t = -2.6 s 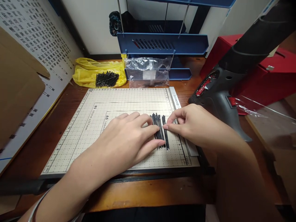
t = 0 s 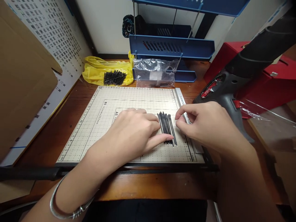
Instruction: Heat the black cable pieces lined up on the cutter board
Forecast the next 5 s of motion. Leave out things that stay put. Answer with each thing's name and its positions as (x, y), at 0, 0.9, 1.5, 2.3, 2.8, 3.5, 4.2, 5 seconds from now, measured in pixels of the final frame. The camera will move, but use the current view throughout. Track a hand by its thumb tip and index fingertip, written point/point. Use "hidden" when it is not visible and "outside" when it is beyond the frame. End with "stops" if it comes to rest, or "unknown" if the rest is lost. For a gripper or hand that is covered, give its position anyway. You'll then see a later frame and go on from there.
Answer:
left hand: (172, 137)/(156, 135) (170, 137)/(154, 134) (170, 139)/(162, 131) (169, 134)/(161, 128) (166, 134)/(161, 129) (166, 130)/(157, 130) (165, 132)/(163, 124) (165, 132)/(164, 126)
right hand: (181, 120)/(177, 121) (182, 119)/(192, 128) (170, 127)/(173, 131) (172, 126)/(175, 131) (169, 128)/(174, 130) (170, 127)/(175, 131) (171, 123)/(174, 126) (168, 125)/(173, 127)

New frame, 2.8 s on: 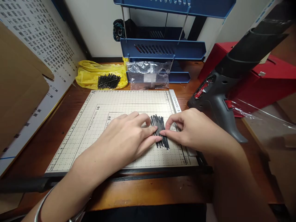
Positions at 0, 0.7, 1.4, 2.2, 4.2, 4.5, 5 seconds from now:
bunch of black cable pieces: (160, 131) (160, 131) (160, 131) (160, 130) (160, 132) (159, 130) (155, 122)
left hand: (159, 138)/(155, 132) (159, 134)/(151, 134) (158, 135)/(157, 127) (158, 136)/(158, 130) (161, 142)/(158, 133) (155, 136)/(149, 137) (145, 132)/(143, 138)
right hand: (163, 131)/(169, 133) (164, 130)/(170, 133) (165, 125)/(168, 129) (162, 129)/(168, 130) (158, 171)/(153, 173) (163, 133)/(171, 132) (166, 125)/(165, 127)

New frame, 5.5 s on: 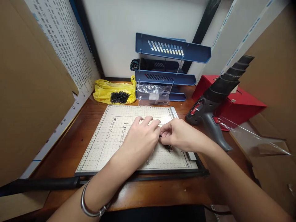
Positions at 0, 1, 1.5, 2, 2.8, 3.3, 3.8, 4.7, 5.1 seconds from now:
left hand: (156, 134)/(158, 132) (156, 130)/(152, 124) (140, 98)/(136, 98) (139, 97)/(137, 96) (138, 96)/(135, 96) (113, 96)/(111, 96) (118, 97)/(115, 96) (124, 98)/(118, 97) (121, 94)/(117, 94)
right hand: (165, 140)/(169, 143) (174, 96)/(178, 94) (163, 94)/(164, 96) (156, 98)/(160, 101) (163, 101)/(163, 99) (164, 105)/(161, 103) (163, 101)/(161, 101) (164, 98)/(165, 94) (171, 109)/(171, 112)

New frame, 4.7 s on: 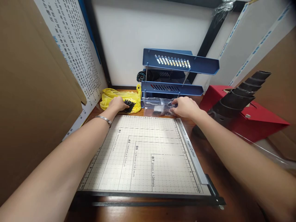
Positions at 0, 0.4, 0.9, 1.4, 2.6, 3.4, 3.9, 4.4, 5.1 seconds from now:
bunch of black cable pieces: hidden (126, 103) (127, 97) (175, 151) (180, 155) (181, 155) (179, 155) (179, 155) (181, 156)
left hand: (129, 107)/(123, 106) (126, 103)/(122, 102) (134, 100)/(132, 102) (167, 151)/(164, 158) (178, 159)/(178, 159) (177, 158)/(178, 151) (177, 158)/(178, 153) (177, 161)/(179, 152) (178, 159)/(178, 157)
right hand: (170, 109)/(171, 105) (178, 123)/(178, 126) (183, 126)/(181, 129) (185, 134)/(182, 139) (186, 148)/(182, 149) (194, 165)/(189, 163) unknown

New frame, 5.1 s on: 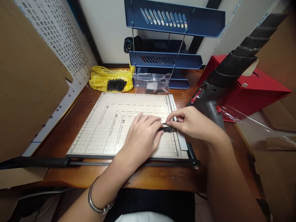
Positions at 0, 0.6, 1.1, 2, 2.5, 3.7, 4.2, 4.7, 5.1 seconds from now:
left hand: (161, 131)/(162, 129) (157, 131)/(160, 129) (158, 132)/(159, 136) (172, 153)/(166, 134) (178, 153)/(171, 134) (182, 148)/(173, 125) (174, 154)/(170, 145) unknown

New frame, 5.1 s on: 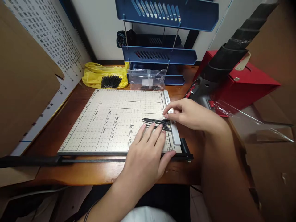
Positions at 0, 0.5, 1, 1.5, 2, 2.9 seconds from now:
left hand: (174, 149)/(166, 132) (170, 140)/(161, 122) (174, 143)/(166, 124) (171, 142)/(163, 123) (168, 141)/(162, 126) (169, 137)/(162, 121)
right hand: (166, 115)/(164, 117) (167, 121)/(165, 121) (171, 121)/(171, 123) (170, 120)/(170, 123) (170, 118)/(168, 120) (165, 114)/(166, 117)

